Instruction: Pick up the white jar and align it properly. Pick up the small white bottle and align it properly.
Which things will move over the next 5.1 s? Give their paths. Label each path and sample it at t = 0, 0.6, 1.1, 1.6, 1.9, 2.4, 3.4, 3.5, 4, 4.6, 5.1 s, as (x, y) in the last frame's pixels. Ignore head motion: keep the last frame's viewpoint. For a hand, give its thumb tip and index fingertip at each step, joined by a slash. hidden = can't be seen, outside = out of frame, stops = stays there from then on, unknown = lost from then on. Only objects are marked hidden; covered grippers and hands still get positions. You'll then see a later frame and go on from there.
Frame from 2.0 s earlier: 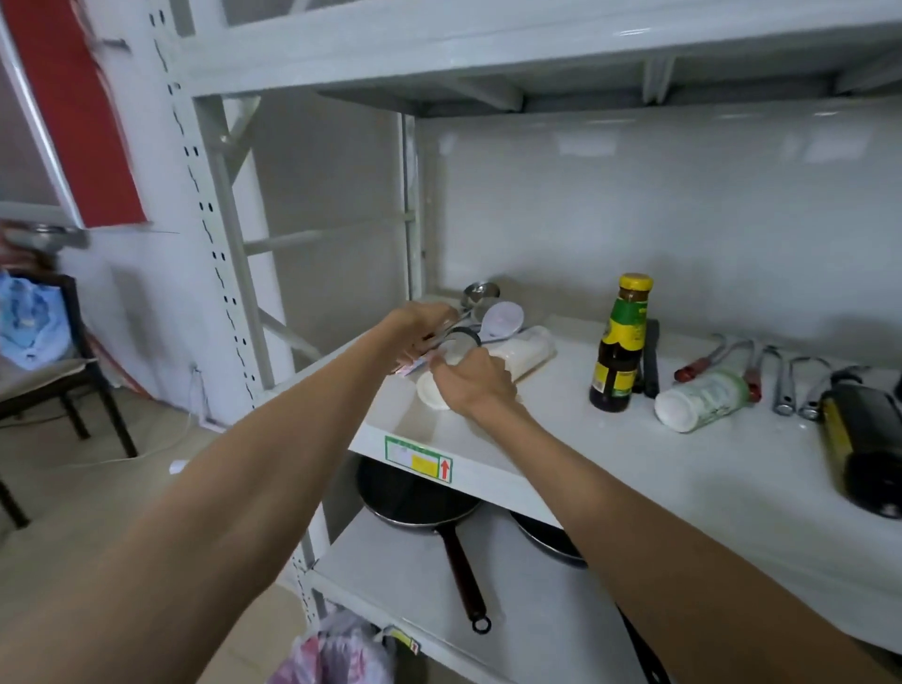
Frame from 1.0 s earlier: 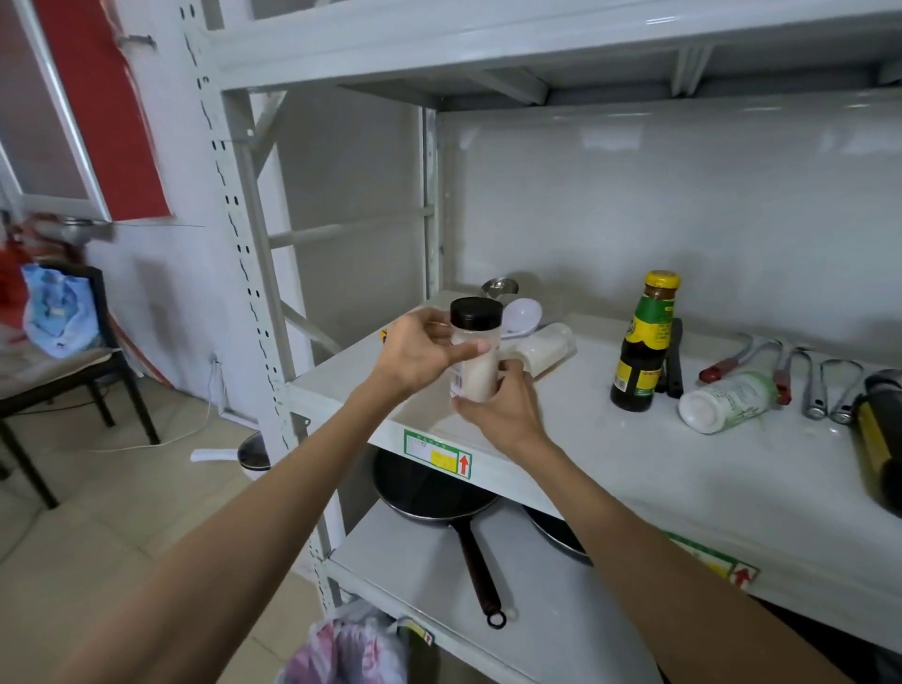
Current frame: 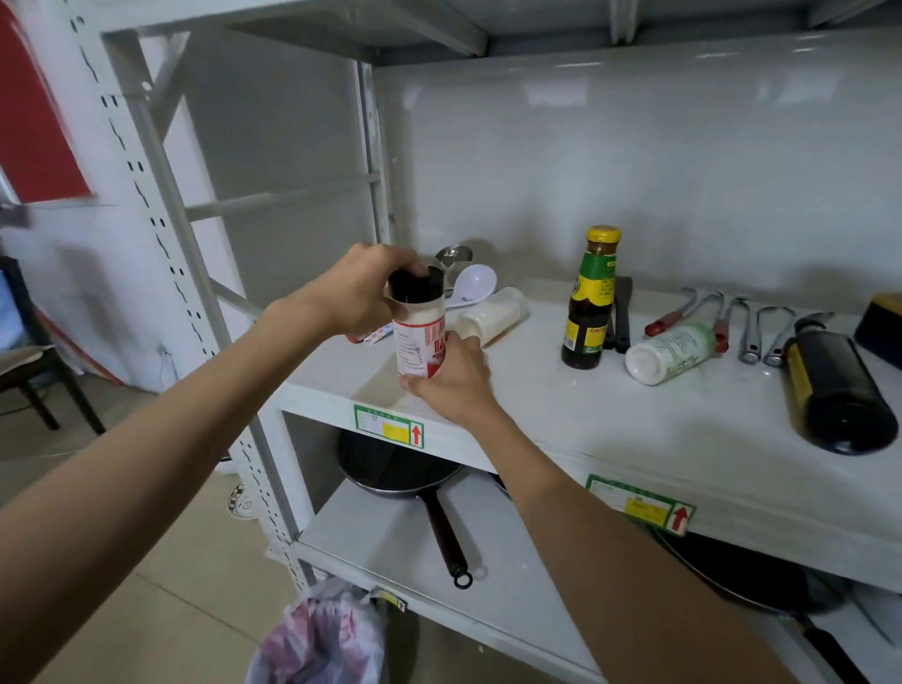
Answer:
small white bottle with orange label: (492, 316) (492, 316) (492, 316) (492, 316) (492, 316) (492, 316) (513, 310) (509, 308) (488, 295) (487, 306) (488, 306)
left hand: (401, 317)/(417, 275) (398, 309)/(424, 281) (418, 306)/(435, 270) (409, 308)/(430, 272) (409, 308)/(430, 271) (415, 302)/(436, 267) (509, 327)/(479, 307) (496, 324)/(478, 311) (491, 333)/(460, 308) (514, 336)/(480, 321) (498, 339)/(477, 316)
right hand: (398, 378)/(431, 347) (395, 387)/(418, 347) (395, 383)/(431, 345) (403, 384)/(430, 347) (403, 381)/(430, 347) (411, 377)/(430, 341) (495, 286)/(507, 286) (491, 284)/(506, 279) (481, 275)/(487, 258) (459, 297)/(483, 265) (469, 284)/(479, 242)

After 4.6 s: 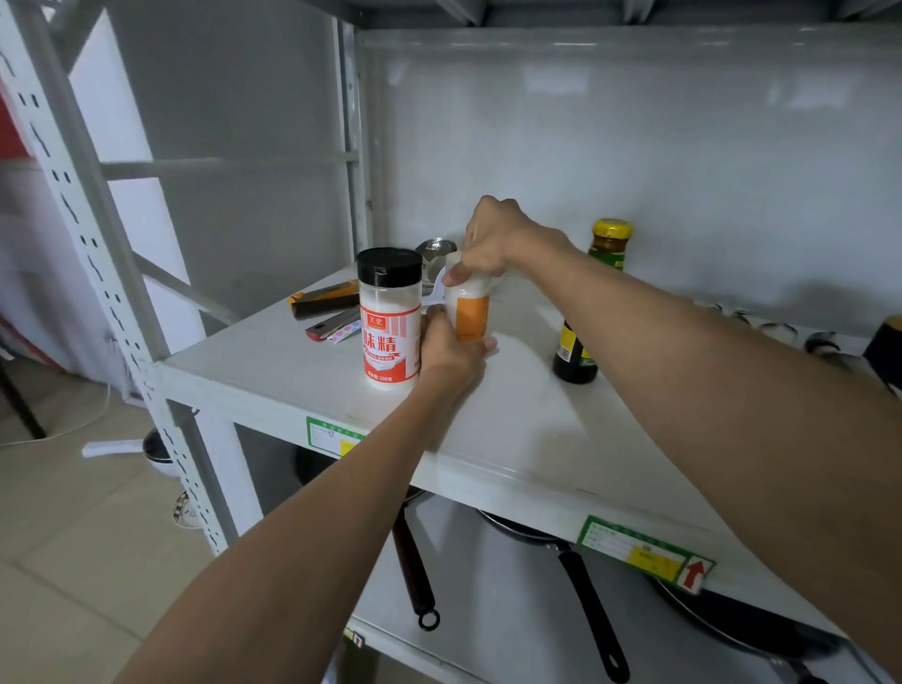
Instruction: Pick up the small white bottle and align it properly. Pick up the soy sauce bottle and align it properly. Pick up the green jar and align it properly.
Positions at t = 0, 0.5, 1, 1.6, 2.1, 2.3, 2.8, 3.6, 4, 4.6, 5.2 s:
sauce bottle with yellow cap: (581, 336) (581, 336) (581, 336) (581, 336) (639, 296) (628, 299) (621, 298) (621, 297) (608, 298) (596, 296) (592, 300)
left hand: (499, 337)/(460, 319) (481, 340)/(456, 313) (476, 335)/(458, 310) (485, 341)/(433, 312) (591, 364)/(554, 327) (582, 362)/(560, 332) (579, 360)/(571, 345) (607, 370)/(571, 349) (614, 372)/(579, 352) (616, 377)/(576, 357) (695, 387)/(660, 351)
right hand: (436, 290)/(465, 253) (447, 274)/(461, 226) (436, 272)/(463, 226) (507, 191)/(523, 158) (600, 216)/(610, 189) (602, 221)/(599, 202) (613, 221)/(598, 198) (586, 215)/(599, 208) (605, 225)/(594, 216) (607, 203)/(614, 180) (684, 325)/(713, 322)

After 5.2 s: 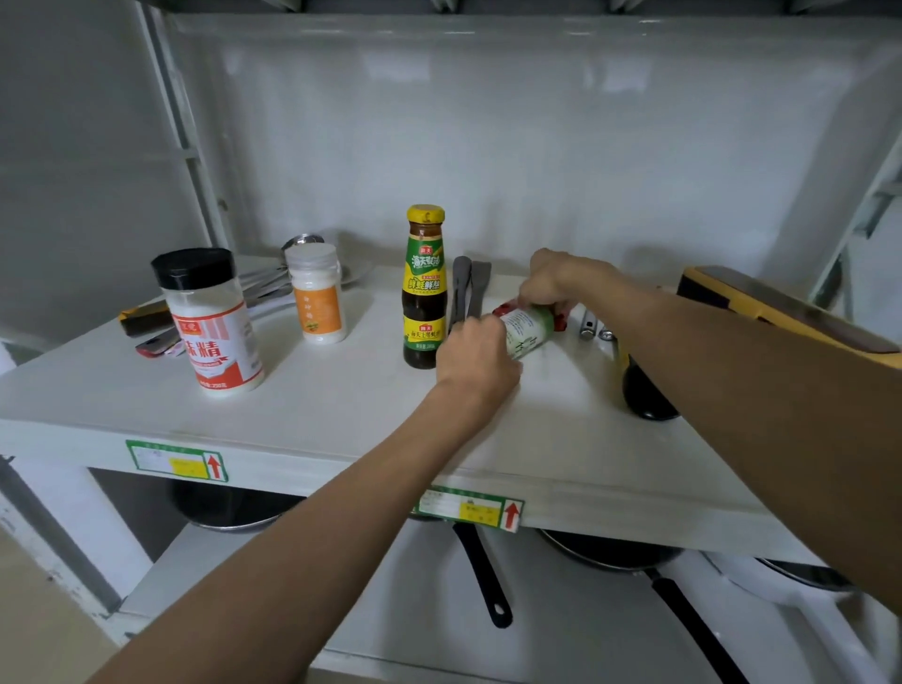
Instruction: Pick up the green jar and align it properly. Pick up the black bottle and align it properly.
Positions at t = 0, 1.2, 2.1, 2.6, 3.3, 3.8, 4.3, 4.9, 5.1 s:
tall black bottle with yellow and red label: (644, 386) (644, 386) (644, 386) (663, 341) (709, 288) (725, 298) (728, 290) (736, 291) (727, 275)
left hand: (518, 358)/(490, 329) (555, 375)/(519, 349) (539, 385)/(510, 360) (725, 368)/(653, 379) (714, 387)/(656, 355) (725, 405)/(658, 360) (725, 392)/(663, 356) (721, 395)/(655, 358) (713, 381)/(651, 347)
right hand: (514, 304)/(536, 299) (525, 308)/(528, 282) (583, 242)/(610, 261) (624, 305)/(641, 294) (657, 268)/(697, 224) (667, 246)/(720, 226) (715, 214)/(737, 204) (725, 199)/(745, 193) (726, 197)/(721, 190)

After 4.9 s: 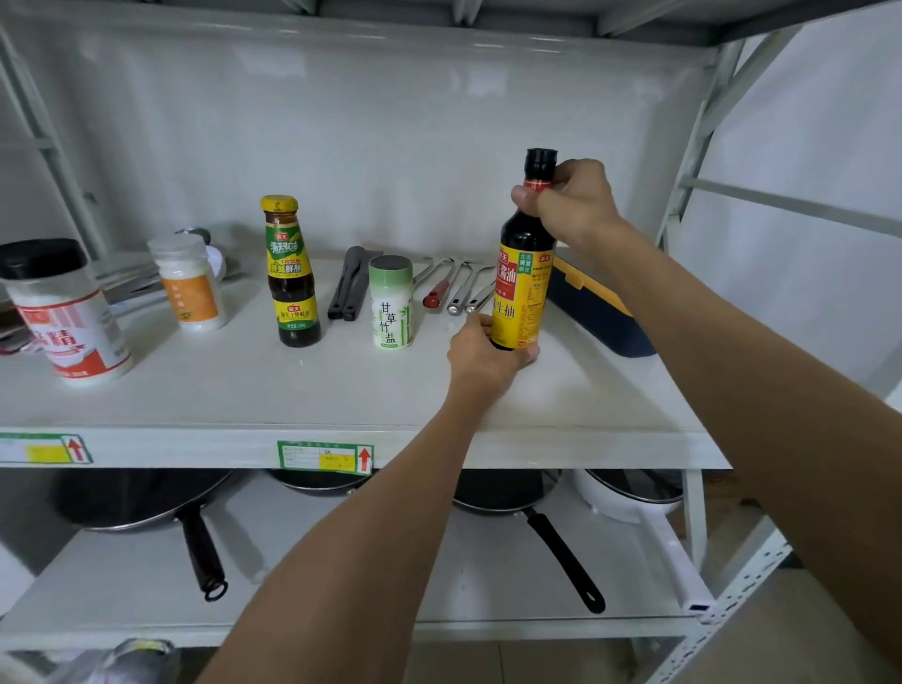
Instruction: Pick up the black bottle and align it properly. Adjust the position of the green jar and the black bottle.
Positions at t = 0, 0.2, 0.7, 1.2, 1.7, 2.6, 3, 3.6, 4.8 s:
tall black bottle with yellow and red label: (524, 261) (516, 248) (529, 265) (527, 260) (525, 261) (525, 265) (532, 273) (545, 288) (550, 294)
left hand: (539, 347)/(496, 323) (533, 337)/(492, 314) (546, 355)/(501, 334) (549, 348)/(499, 328) (490, 365)/(444, 322) (413, 334)/(389, 327) stops
right hand: (515, 188)/(533, 183) (515, 186)/(513, 181) (530, 203)/(532, 208) (535, 195)/(531, 195) (510, 296)/(543, 272) (491, 351)/(524, 314) (496, 363)/(530, 327) (508, 383)/(543, 345) (512, 397)/(544, 351)

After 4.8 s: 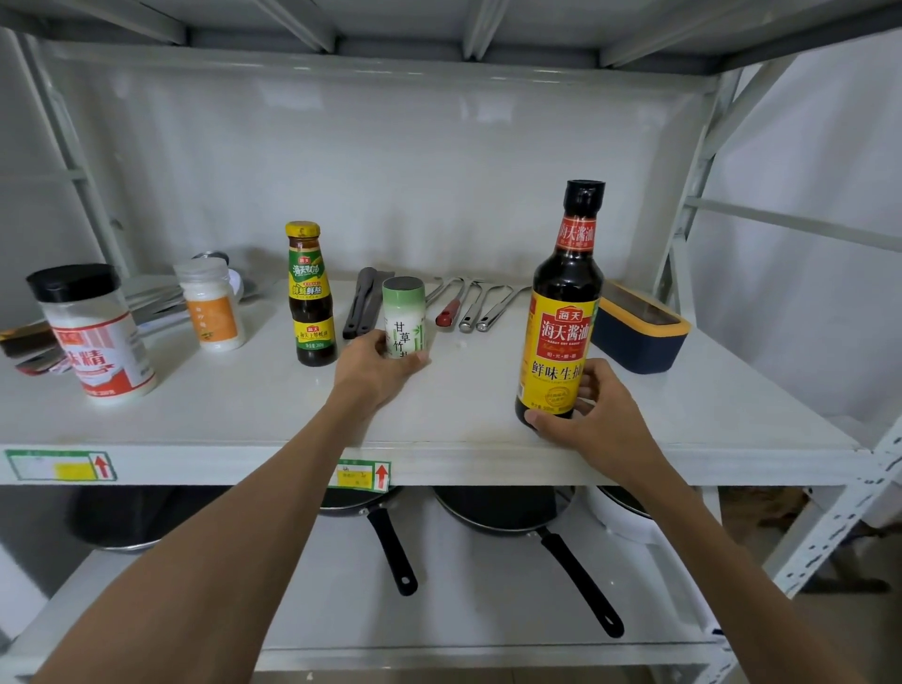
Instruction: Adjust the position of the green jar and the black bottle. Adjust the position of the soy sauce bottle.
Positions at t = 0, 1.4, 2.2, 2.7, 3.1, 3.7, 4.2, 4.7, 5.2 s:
sauce bottle with yellow cap: (310, 295) (310, 295) (310, 295) (308, 289) (314, 303) (310, 326) (300, 341) (288, 347) (255, 293)
green and white jar: (404, 319) (436, 369) stops
left hand: (428, 350)/(404, 343) (466, 411)/(429, 387) (309, 375)/(279, 355) (337, 353)/(311, 335) (339, 370)/(316, 352) (337, 402)/(316, 379) (331, 413)/(310, 384) (325, 417)/(313, 386) (245, 408)/(222, 356)
right hand: (527, 413)/(557, 367) (531, 426)/(550, 372) (527, 423)/(547, 370) (527, 424)/(542, 369) (525, 433)/(553, 370) (265, 254)/(278, 221) (257, 287)/(288, 256) (257, 285)/(285, 264) (186, 188)/(192, 196)

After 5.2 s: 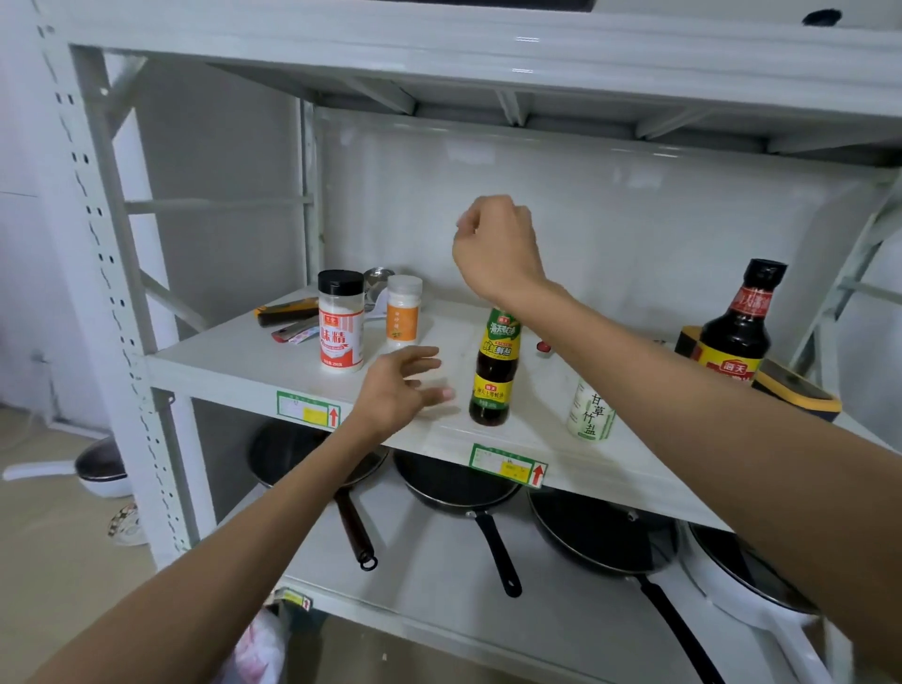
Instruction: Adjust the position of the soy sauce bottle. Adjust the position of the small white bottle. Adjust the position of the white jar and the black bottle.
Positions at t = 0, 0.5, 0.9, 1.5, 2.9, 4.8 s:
white jar with black lid and red label: (340, 322) (341, 315) (339, 316) (336, 316) (326, 316) (307, 326)
small white bottle with orange label: (403, 310) (401, 319) (403, 322) (399, 331) (393, 358) (392, 355)
left hand: (455, 395)/(435, 353) (371, 339)/(328, 323) (367, 351)/(334, 340) (364, 350)/(329, 338) (358, 354)/(318, 340) (341, 365)/(302, 347)
right hand: (476, 236)/(468, 239) (384, 274)/(401, 266) (383, 289)/(395, 279) (386, 293)/(392, 282) (379, 326)/(388, 307) (761, 369)/(783, 392)

